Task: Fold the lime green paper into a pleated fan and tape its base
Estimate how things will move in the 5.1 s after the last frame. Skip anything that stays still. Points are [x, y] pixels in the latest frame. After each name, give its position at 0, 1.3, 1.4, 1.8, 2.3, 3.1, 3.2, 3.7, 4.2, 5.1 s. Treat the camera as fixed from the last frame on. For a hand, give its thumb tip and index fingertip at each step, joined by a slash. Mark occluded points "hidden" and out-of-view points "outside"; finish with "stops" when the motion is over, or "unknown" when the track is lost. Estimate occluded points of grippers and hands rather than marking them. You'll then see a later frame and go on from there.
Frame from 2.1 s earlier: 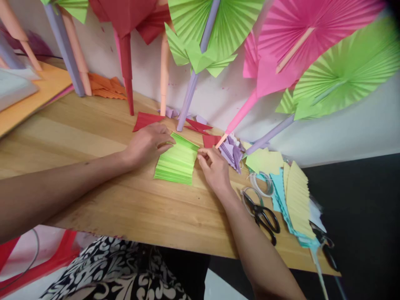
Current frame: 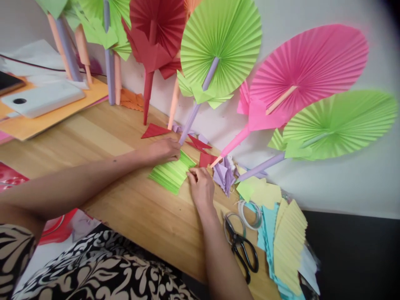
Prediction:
lime green pleated paper: [173, 172] [171, 186] [171, 183] [172, 179] [170, 177] [175, 170] [175, 169] [181, 165] [177, 167] [177, 171]
left hand: [180, 158]/[175, 159] [177, 165]/[174, 169] [174, 163]/[173, 167] [166, 157]/[164, 161] [171, 155]/[171, 156] [173, 156]/[181, 156] [173, 156]/[181, 156] [170, 136]/[175, 135] [175, 152]/[179, 149] [177, 154]/[186, 147]
right hand: [190, 172]/[188, 173] [184, 173]/[183, 175] [188, 174]/[186, 176] [190, 174]/[188, 177] [179, 183]/[185, 163] [178, 182]/[183, 161] [180, 180]/[182, 162] [187, 170]/[186, 167] [191, 170]/[193, 167] [200, 165]/[197, 160]

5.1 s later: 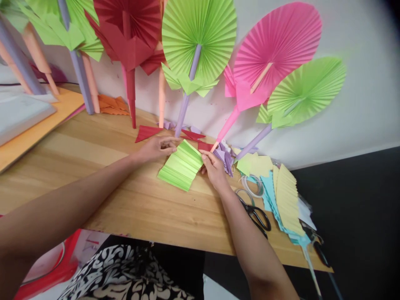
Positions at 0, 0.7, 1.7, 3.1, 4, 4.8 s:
lime green pleated paper: [181, 166] [184, 164] [188, 157] [182, 175] stops
left hand: [178, 149]/[184, 141] [179, 145]/[183, 136] [181, 148]/[170, 156] stops
right hand: [202, 155]/[197, 151] [199, 158]/[199, 147] [207, 153]/[206, 147] [202, 155]/[197, 155] stops

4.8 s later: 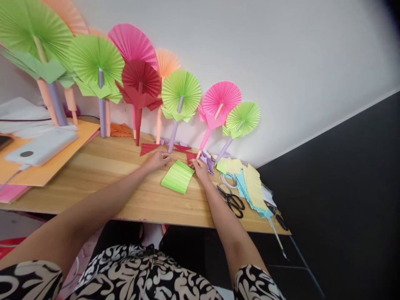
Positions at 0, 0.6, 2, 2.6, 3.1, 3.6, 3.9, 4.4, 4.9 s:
lime green pleated paper: [177, 177] [177, 177] [176, 181] [174, 183] [174, 184] [176, 185] [175, 186] [173, 182] [178, 176]
left hand: [173, 157]/[166, 163] [174, 159]/[176, 157] [175, 164]/[177, 164] [177, 167]/[176, 168] [176, 165]/[173, 170] [178, 169]/[176, 171] [177, 170]/[173, 173] [178, 168]/[176, 170] [172, 161]/[171, 164]
right hand: [193, 159]/[189, 163] [187, 172]/[187, 165] [187, 169]/[185, 167] [187, 170]/[185, 171] [184, 174]/[183, 172] [185, 172]/[184, 176] [185, 173]/[185, 176] [185, 170]/[183, 172] [191, 168]/[188, 169]

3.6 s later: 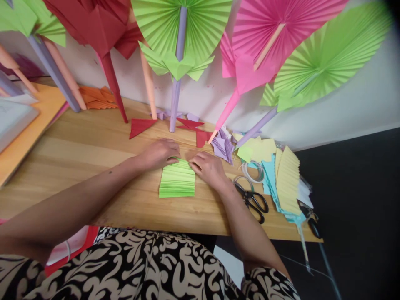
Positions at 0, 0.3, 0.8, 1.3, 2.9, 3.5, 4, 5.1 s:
lime green pleated paper: [177, 179] [177, 179] [173, 176] [180, 168] stops
left hand: [180, 158]/[178, 160] [179, 159]/[175, 161] [181, 157]/[179, 159] [172, 147]/[171, 151] [172, 148]/[168, 154] [175, 153]/[171, 154] [178, 155]/[176, 155] [176, 150]/[174, 154]
right hand: [190, 161]/[189, 165] [191, 163]/[191, 167] [190, 160]/[187, 161] [199, 157]/[195, 157] [193, 156]/[191, 157] [191, 158]/[191, 162] [193, 157]/[192, 160] [192, 157]/[191, 158]

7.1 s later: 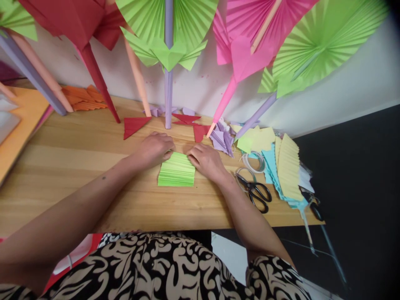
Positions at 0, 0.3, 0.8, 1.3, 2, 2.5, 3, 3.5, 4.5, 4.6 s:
lime green pleated paper: [177, 171] [178, 170] [178, 172] [178, 172] [178, 174] [177, 168] [179, 158] [178, 158] [177, 170] [176, 170]
left hand: [170, 150]/[170, 154] [167, 149]/[167, 155] [175, 157]/[175, 155] [176, 157]/[174, 158] [174, 158]/[173, 159] [177, 146]/[177, 146] [186, 150]/[183, 148] [185, 152]/[181, 152] [176, 151]/[176, 155] [176, 152]/[175, 156]
right hand: [188, 155]/[187, 157] [193, 155]/[192, 159] [194, 155]/[193, 160] [191, 160]/[191, 161] [192, 160]/[192, 164] [192, 158]/[191, 161] [197, 152]/[193, 153] [196, 154]/[194, 156] [191, 157]/[189, 159] [191, 157]/[188, 159]

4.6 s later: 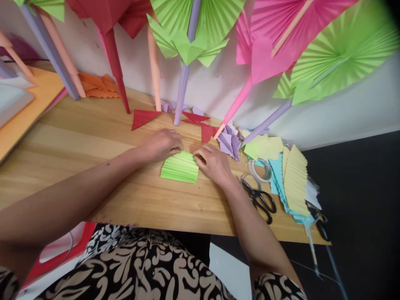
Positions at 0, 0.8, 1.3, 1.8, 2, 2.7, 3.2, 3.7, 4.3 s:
lime green pleated paper: [180, 167] [180, 167] [180, 167] [179, 169] [178, 170] [178, 175] [180, 174] [180, 173] [182, 158]
left hand: [182, 149]/[180, 153] [179, 150]/[180, 153] [179, 150]/[177, 154] [180, 151]/[175, 155] [179, 152]/[174, 156] [180, 157]/[173, 160] [180, 161]/[178, 160] [180, 160]/[181, 157] [180, 147]/[183, 130]
right hand: [196, 156]/[193, 158] [197, 157]/[193, 158] [195, 161]/[195, 162] [193, 161]/[194, 163] [194, 160]/[196, 163] [193, 163]/[194, 166] [195, 162]/[196, 166] [195, 161]/[195, 164] [202, 155]/[199, 157]

